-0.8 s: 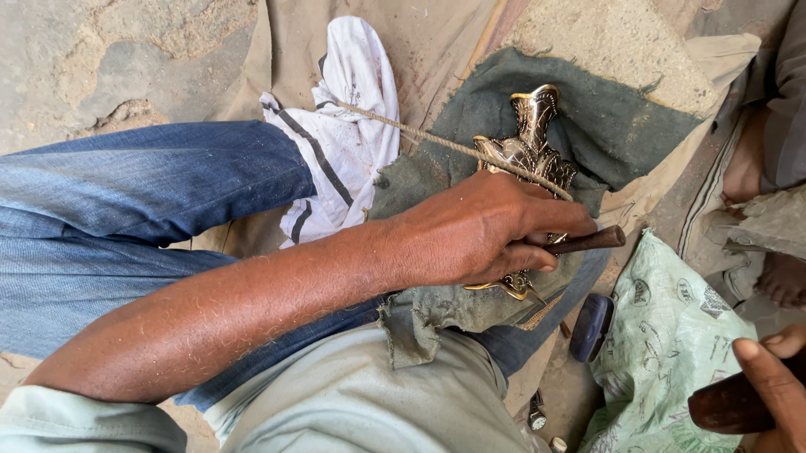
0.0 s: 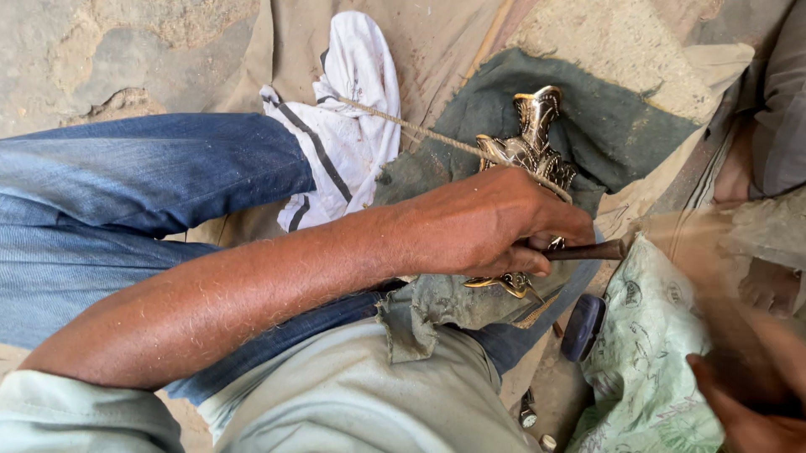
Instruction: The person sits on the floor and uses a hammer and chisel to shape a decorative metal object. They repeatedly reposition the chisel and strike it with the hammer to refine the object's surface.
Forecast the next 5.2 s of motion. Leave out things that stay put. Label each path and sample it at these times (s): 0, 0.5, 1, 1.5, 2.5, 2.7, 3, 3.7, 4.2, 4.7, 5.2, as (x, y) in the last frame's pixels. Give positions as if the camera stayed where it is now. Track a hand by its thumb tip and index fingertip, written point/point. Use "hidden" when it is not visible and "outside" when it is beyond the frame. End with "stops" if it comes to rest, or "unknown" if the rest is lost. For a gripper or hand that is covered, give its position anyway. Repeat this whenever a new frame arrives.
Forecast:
wooden block mallet: (730, 327) (748, 393) (761, 384) (759, 397) (718, 409) (752, 370) (735, 314) (689, 338) (747, 335) (754, 414) (756, 406)
right hand: (693, 357)/(724, 322) (708, 357)/(733, 356) (700, 366)/(721, 337) (702, 361)/(727, 349) (688, 363)/(714, 358) (662, 384)/(679, 369) (663, 376)/(694, 357) (667, 375)/(716, 343) (670, 377)/(709, 362) (675, 368)/(708, 364) (681, 372)/(720, 342)

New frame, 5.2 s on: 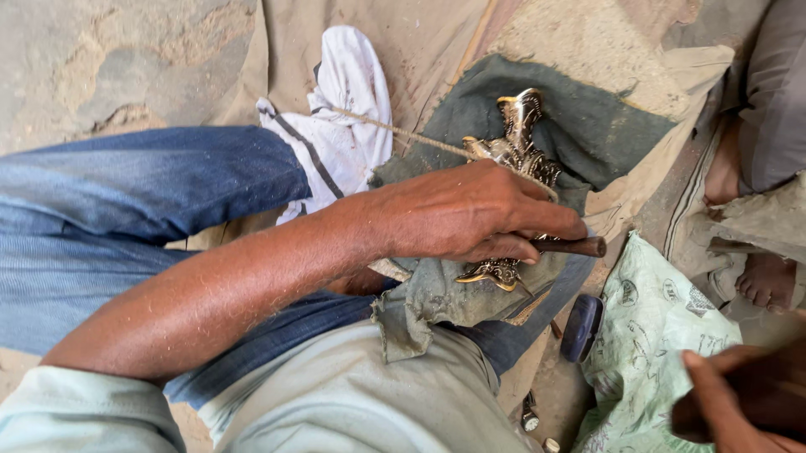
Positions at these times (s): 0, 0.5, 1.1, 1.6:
wooden block mallet: (749, 395) (738, 316) (743, 398) (762, 358)
right hand: (675, 365)/(712, 334) (667, 359)/(702, 337) (665, 362)/(699, 349) (659, 367)/(703, 335)

